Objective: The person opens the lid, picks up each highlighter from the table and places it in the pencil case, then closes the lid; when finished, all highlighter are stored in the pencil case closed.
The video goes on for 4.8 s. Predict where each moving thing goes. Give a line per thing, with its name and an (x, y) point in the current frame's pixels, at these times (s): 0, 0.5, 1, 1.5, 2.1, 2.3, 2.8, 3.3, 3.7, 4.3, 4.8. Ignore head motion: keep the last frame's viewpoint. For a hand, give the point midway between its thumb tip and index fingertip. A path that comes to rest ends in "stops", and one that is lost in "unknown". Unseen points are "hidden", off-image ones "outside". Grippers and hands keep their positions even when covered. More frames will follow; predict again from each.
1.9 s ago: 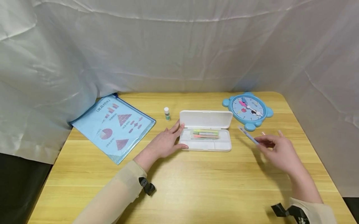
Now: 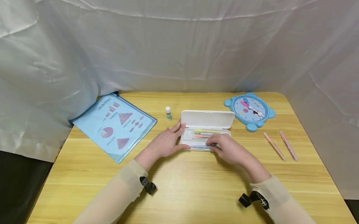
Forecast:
orange highlighter: (274, 146) (274, 146) (274, 146) (274, 146) (275, 146) (274, 146) (271, 142) (256, 131) (244, 132) (216, 134) (207, 140)
right hand: (209, 147) (207, 148) (225, 142) (268, 144) (279, 151) (277, 150) (273, 146) (259, 135) (243, 132) (222, 135) (211, 142)

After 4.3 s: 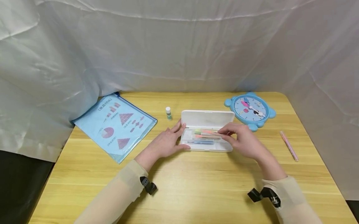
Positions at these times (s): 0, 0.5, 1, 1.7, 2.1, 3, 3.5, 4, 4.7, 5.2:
orange highlighter: (215, 134) (207, 140) (203, 146) stops
pink highlighter: (289, 146) (289, 146) (289, 146) (289, 146) (289, 146) (289, 146) (279, 143) (251, 130) (214, 135) (204, 139)
right hand: (221, 136) (211, 142) (207, 146) (217, 143) (247, 140) (290, 152) (282, 146) (256, 134) (220, 138) (209, 141)

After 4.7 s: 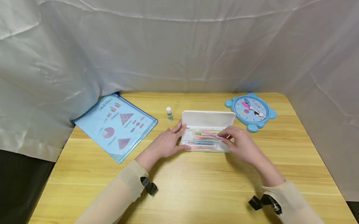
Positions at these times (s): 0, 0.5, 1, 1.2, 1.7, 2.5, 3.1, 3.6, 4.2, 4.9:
pink highlighter: (215, 136) (205, 140) (202, 145) stops
right hand: (221, 138) (210, 142) (208, 145) (208, 145) (207, 146) (207, 145) (216, 137) (232, 119) (236, 111) (232, 117)

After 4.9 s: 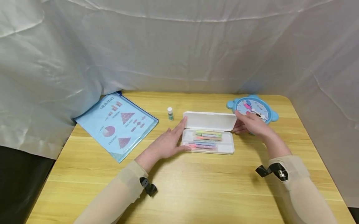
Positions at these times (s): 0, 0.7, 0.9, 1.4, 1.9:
right hand: (234, 119) (235, 124) (235, 126) (235, 130) (232, 136)

